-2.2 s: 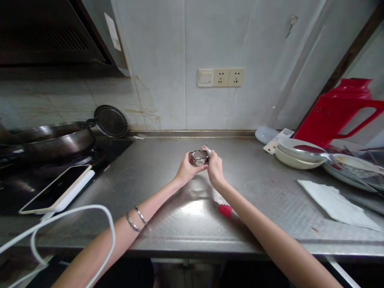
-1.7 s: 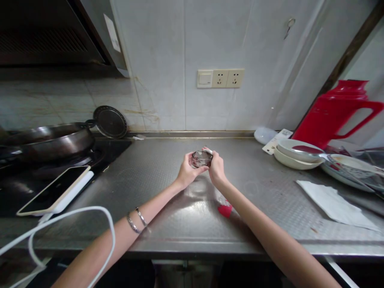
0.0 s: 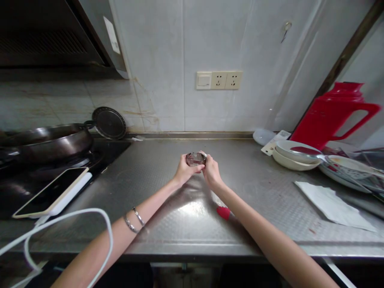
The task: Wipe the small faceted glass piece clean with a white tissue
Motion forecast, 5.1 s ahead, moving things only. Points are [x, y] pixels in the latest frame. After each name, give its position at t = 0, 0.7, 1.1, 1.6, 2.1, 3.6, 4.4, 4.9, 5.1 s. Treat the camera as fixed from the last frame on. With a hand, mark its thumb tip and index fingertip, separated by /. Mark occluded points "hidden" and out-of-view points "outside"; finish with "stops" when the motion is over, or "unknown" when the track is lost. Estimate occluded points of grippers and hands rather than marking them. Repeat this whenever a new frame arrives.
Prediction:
small faceted glass dish: [196, 159] [201, 158] [199, 159] [202, 160] [195, 156] [199, 159] [186, 151] [191, 155] [193, 155]
small folded white tissue: [204, 155] [209, 152] [208, 152] [209, 152] [206, 154] [207, 153] [199, 163] [197, 172] [197, 172]
left hand: [204, 166]/[193, 157] [205, 165]/[201, 154] [205, 168]/[192, 155] [208, 170]/[201, 155] [204, 166]/[189, 154] [205, 168]/[196, 153] [192, 155]/[185, 146] [196, 162]/[190, 150] [197, 163]/[191, 151]
right hand: [207, 155]/[199, 152] [213, 152]/[205, 150] [211, 154]/[204, 150] [214, 154]/[205, 152] [211, 153]/[201, 151] [213, 154]/[204, 159] [201, 156]/[200, 166] [203, 157]/[200, 149] [202, 164]/[199, 148]

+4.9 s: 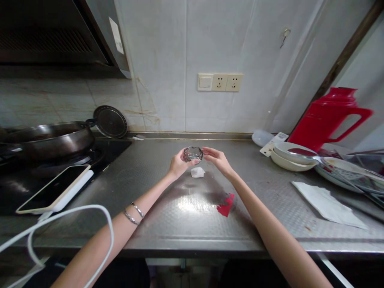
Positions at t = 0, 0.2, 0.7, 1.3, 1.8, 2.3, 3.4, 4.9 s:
small faceted glass dish: [193, 154] [194, 155] [198, 159] [237, 163] [268, 174] [272, 179] [272, 181] [272, 184]
left hand: [198, 161]/[191, 150] [198, 162]/[193, 150] [201, 167]/[196, 152] [243, 175]/[232, 153] [276, 188]/[263, 165] [281, 194]/[269, 171] [283, 197]/[267, 172] [163, 164]/[164, 160]
right hand: [205, 156]/[201, 148] [203, 163]/[201, 147] [203, 166]/[203, 148] [245, 172]/[244, 150] [278, 184]/[276, 160] [283, 189]/[281, 166] [284, 190]/[283, 167] [217, 166]/[214, 160]

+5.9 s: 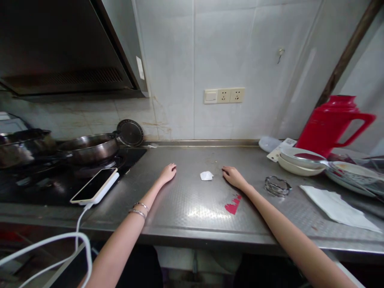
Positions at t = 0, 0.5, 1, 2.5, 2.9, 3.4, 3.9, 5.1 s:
small faceted glass dish: [278, 186] [278, 186] [278, 186] [202, 164] [161, 170] [155, 174] stops
left hand: [175, 170]/[177, 166] [195, 164]/[189, 154] [265, 189]/[253, 172] [199, 172]/[201, 160] [158, 178]/[161, 167] [152, 183]/[155, 171] [152, 184]/[155, 172] [191, 181]/[193, 173]
right hand: [224, 172]/[220, 171] [269, 175]/[267, 158] [292, 195]/[288, 175] [204, 173]/[206, 154] [163, 178]/[168, 159] [156, 183]/[161, 163] [156, 184]/[161, 164] [206, 175]/[204, 168]

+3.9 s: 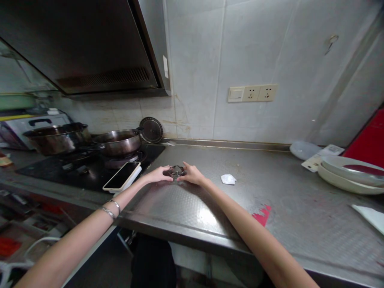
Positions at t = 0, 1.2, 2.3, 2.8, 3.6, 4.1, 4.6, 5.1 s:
small folded white tissue: [228, 179] [228, 179] [227, 179] [228, 179] [223, 174] [203, 179] [176, 180] [178, 179]
left hand: [172, 180]/[175, 169] [212, 182]/[214, 174] [227, 184]/[225, 176] [225, 181]/[226, 185] [219, 164]/[224, 170] [202, 181]/[196, 182] [169, 182]/[167, 183] [181, 183]/[171, 168]
right hand: [177, 181]/[181, 162] [229, 178]/[226, 170] [230, 174]/[226, 172] [235, 173]/[229, 171] [231, 169]/[225, 168] [218, 177]/[209, 178] [188, 178]/[184, 180] [185, 178]/[184, 174]

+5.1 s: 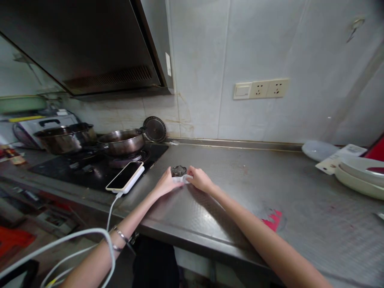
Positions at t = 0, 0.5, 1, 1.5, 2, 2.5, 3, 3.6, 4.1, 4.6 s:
small faceted glass dish: [179, 171] [180, 172] [179, 171] [181, 170] [227, 168] [245, 176] [243, 178] [243, 178] [242, 178] [244, 182]
small folded white tissue: [181, 180] [182, 177] [181, 178] [183, 177] [227, 175] [244, 183] [243, 185] [243, 185] [244, 187] [246, 173]
left hand: [184, 184]/[173, 168] [183, 182]/[178, 169] [179, 183]/[179, 169] [181, 182]/[183, 170] [227, 180]/[226, 164] [244, 189]/[244, 172] [243, 190]/[243, 174] [243, 191]/[241, 175] [241, 194]/[235, 171] [233, 169]/[228, 162]
right hand: [188, 179]/[187, 175] [184, 183]/[184, 167] [184, 181]/[181, 168] [186, 181]/[183, 166] [232, 179]/[228, 163] [250, 187]/[245, 171] [249, 189]/[244, 173] [248, 189]/[243, 173] [255, 186]/[253, 182] [255, 174]/[256, 179]

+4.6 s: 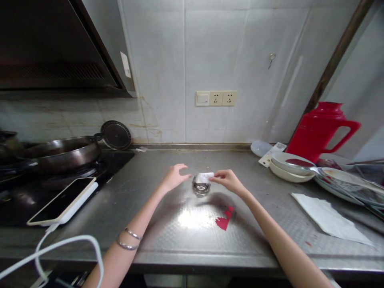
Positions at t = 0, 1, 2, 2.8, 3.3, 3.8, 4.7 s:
left hand: [192, 176]/[189, 169] [200, 173]/[201, 177] [207, 195]/[198, 173] [205, 195]/[200, 181] stops
right hand: [210, 178]/[212, 182] [205, 177]/[207, 172] [207, 189]/[208, 192] [206, 184]/[204, 187] [203, 190]/[201, 191] [207, 192]/[202, 192] unknown

